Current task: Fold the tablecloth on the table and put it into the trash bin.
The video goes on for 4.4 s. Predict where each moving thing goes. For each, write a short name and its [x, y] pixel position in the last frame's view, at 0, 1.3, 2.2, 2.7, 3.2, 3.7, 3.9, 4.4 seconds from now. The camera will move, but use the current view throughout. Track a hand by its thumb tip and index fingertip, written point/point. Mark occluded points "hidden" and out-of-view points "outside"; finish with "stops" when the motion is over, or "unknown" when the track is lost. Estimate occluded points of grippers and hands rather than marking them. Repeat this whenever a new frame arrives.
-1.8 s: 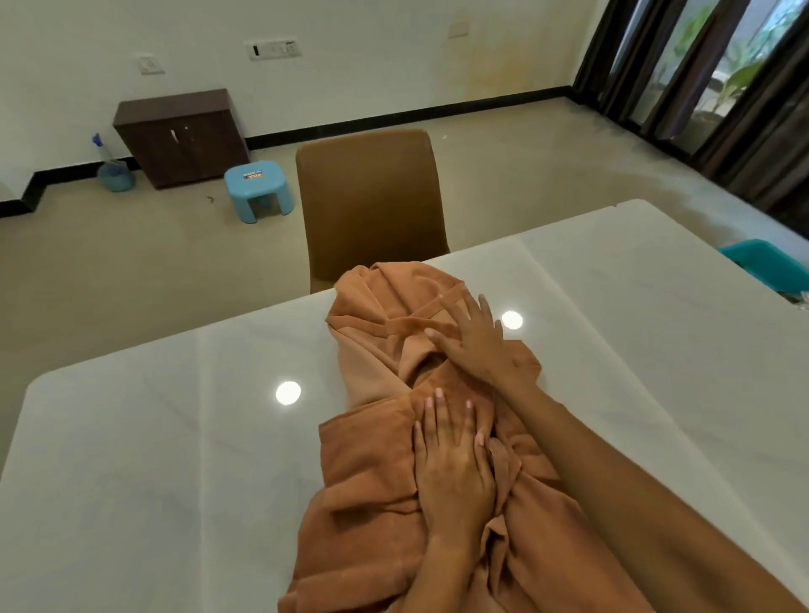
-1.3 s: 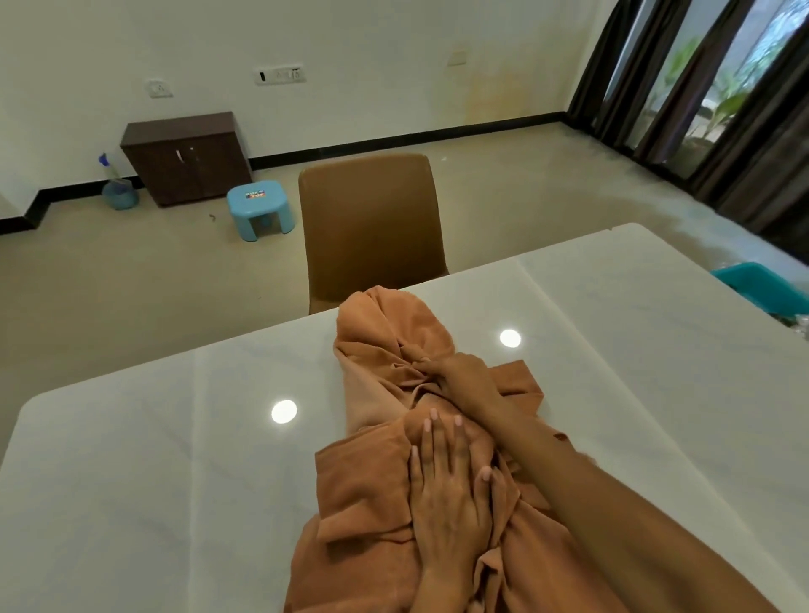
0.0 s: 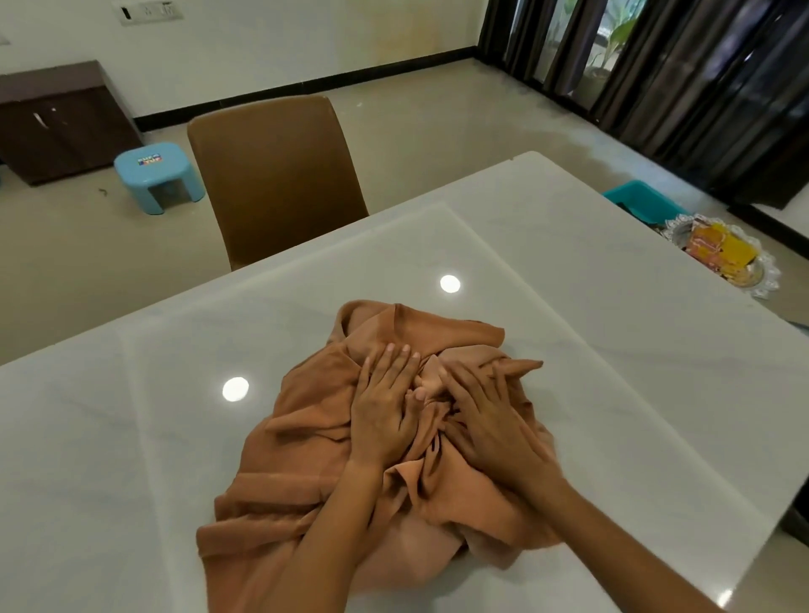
orange-brown tablecloth: [398, 449] [395, 467] [399, 493] [447, 612] outside outside hidden hidden
left hand: [422, 376]/[421, 358] [419, 468]/[379, 377] [399, 470]/[381, 424] [421, 589]/[421, 519] outside outside outside unknown
right hand: [458, 485]/[457, 420] [450, 464]/[380, 362] [427, 452]/[411, 418] [489, 554]/[470, 508] outside outside unknown

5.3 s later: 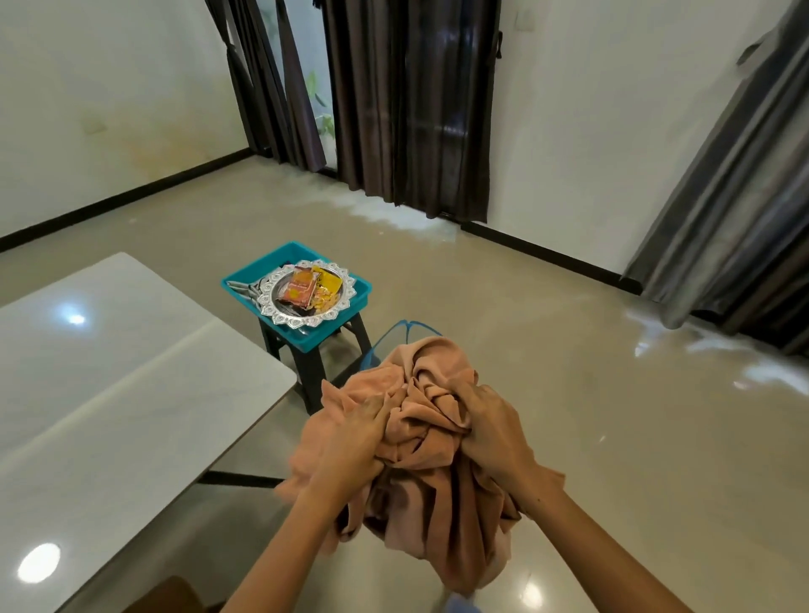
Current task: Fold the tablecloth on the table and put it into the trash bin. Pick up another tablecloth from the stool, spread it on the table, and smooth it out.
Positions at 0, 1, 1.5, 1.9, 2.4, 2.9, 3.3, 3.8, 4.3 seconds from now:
orange-brown tablecloth: [423, 455] [455, 345] [446, 373] [438, 396] [427, 389] [411, 378] [403, 383] stops
left hand: [400, 434]/[403, 381] [422, 278]/[420, 260] [414, 326]/[409, 306] [407, 350]/[394, 329] [386, 353]/[384, 334] [395, 326]/[395, 315] [369, 277]/[371, 275] [275, 262]/[272, 255] [235, 250]/[231, 252]
right hand: [451, 425]/[442, 388] [451, 282]/[445, 260] [431, 305]/[422, 289] [418, 328]/[407, 311] [399, 334]/[400, 327] [407, 314]/[413, 322] [392, 267]/[393, 270] [301, 248]/[302, 252] [246, 243]/[248, 246]

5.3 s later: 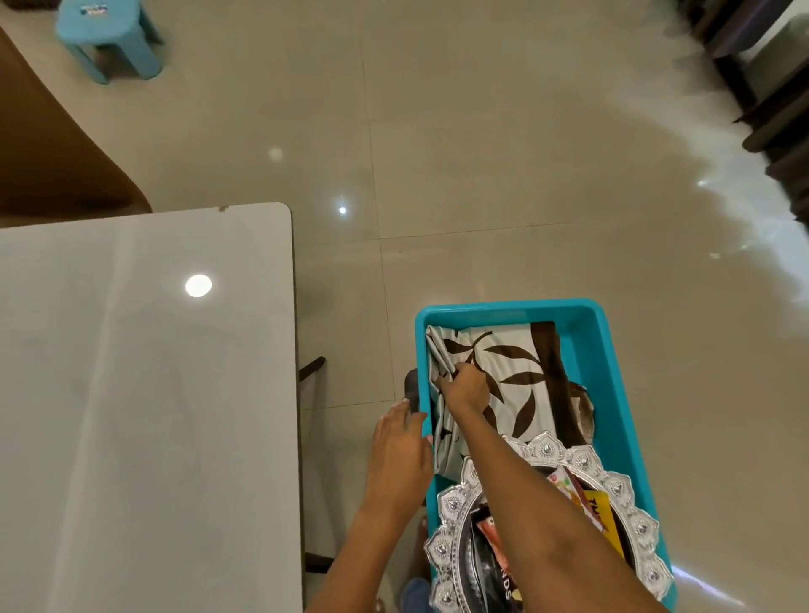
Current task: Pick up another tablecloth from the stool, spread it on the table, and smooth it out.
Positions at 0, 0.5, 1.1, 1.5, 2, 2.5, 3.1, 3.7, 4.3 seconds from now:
cream and brown leaf-print tablecloth: [503, 382] [502, 385] [496, 378] [501, 378] [512, 361] [307, 450] [63, 597] outside outside
left hand: [427, 426]/[426, 395] [427, 432]/[425, 402] [426, 457]/[421, 417] [466, 512]/[432, 457] [435, 455]/[400, 420] unknown
right hand: [436, 375]/[447, 377] [455, 390]/[456, 380] [478, 391]/[489, 376] [486, 389]/[494, 375] [513, 342]/[510, 336] [152, 464]/[75, 454] outside/[96, 607] outside outside

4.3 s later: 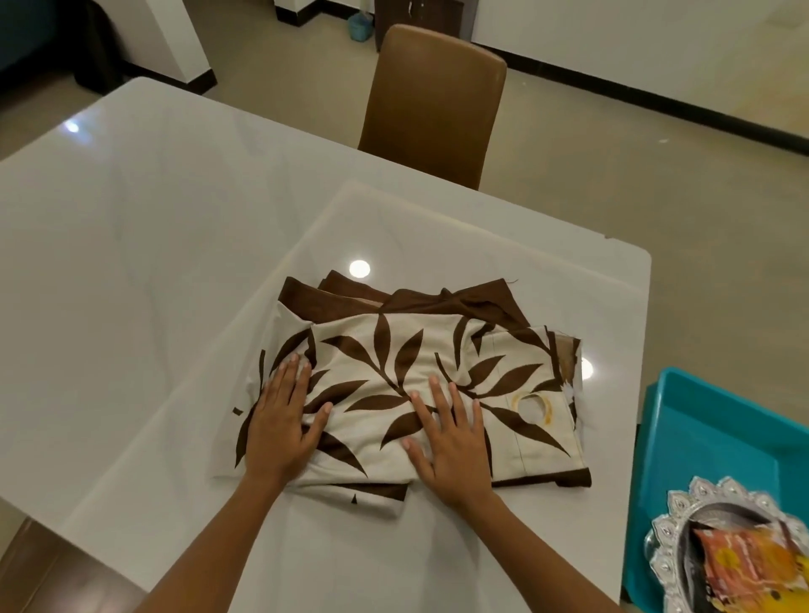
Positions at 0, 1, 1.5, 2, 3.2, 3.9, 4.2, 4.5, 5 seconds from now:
cream and brown leaf-print tablecloth: [404, 389] [357, 316] [349, 314] [320, 293] [335, 352] [299, 330] [299, 338] [290, 337] [313, 345]
left hand: [329, 400]/[307, 361] [310, 367]/[296, 322] [310, 400]/[252, 379] [274, 384]/[274, 388] [251, 352]/[223, 326] [349, 352]/[340, 313] [352, 364]/[343, 326] [359, 324]/[366, 287] [353, 377]/[348, 340]
right hand: [405, 436]/[417, 390] [411, 389]/[398, 365] [406, 362]/[402, 350] [443, 286]/[432, 269] [383, 408]/[407, 391] [371, 429]/[371, 410] [461, 372]/[482, 346] [419, 435]/[417, 431] [410, 374]/[433, 343]

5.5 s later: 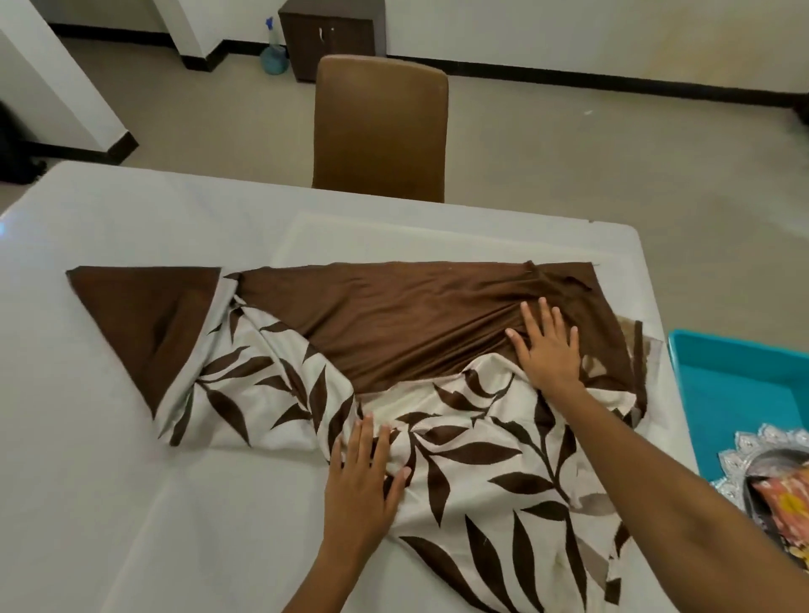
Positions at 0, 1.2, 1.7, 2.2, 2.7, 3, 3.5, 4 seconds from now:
cream and brown leaf-print tablecloth: [398, 392] [397, 426] [308, 373] [302, 358] [251, 364] [264, 365] [227, 364] [214, 358]
left hand: [406, 461]/[387, 436] [233, 423]/[182, 405] [75, 397]/[59, 392] [234, 308]/[205, 289] [59, 503]/outside [235, 391]/[216, 359] outside [170, 381]/[122, 371]
right hand: [513, 333]/[528, 306] [332, 392]/[323, 374] [265, 337]/[269, 309] [270, 318]/[270, 294] [269, 315]/[271, 291] [266, 314]/[270, 290] [262, 310]/[270, 288] [257, 292]/[260, 270]

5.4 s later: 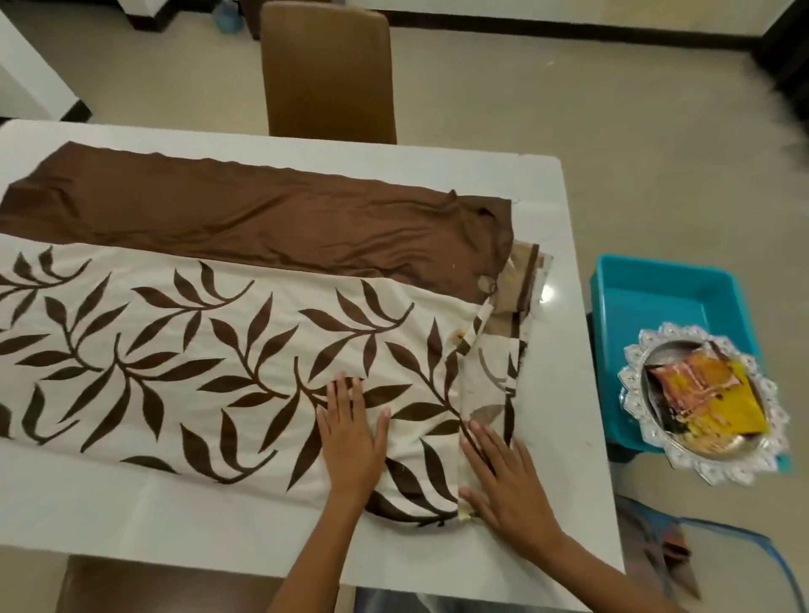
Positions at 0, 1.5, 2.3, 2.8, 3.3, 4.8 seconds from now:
cream and brown leaf-print tablecloth: [265, 322] [277, 303] [284, 293] [293, 275] [277, 290] [266, 308]
left hand: [386, 409]/[354, 381] [455, 313]/[430, 278] [457, 310]/[433, 278] [389, 276]/[351, 258] [365, 294]/[340, 276] [393, 365]/[374, 338]
right hand: [463, 483]/[464, 434] [460, 273]/[457, 270] [465, 210]/[467, 207] [418, 267]/[424, 286] [398, 297]/[403, 271] [514, 207]/[521, 200]

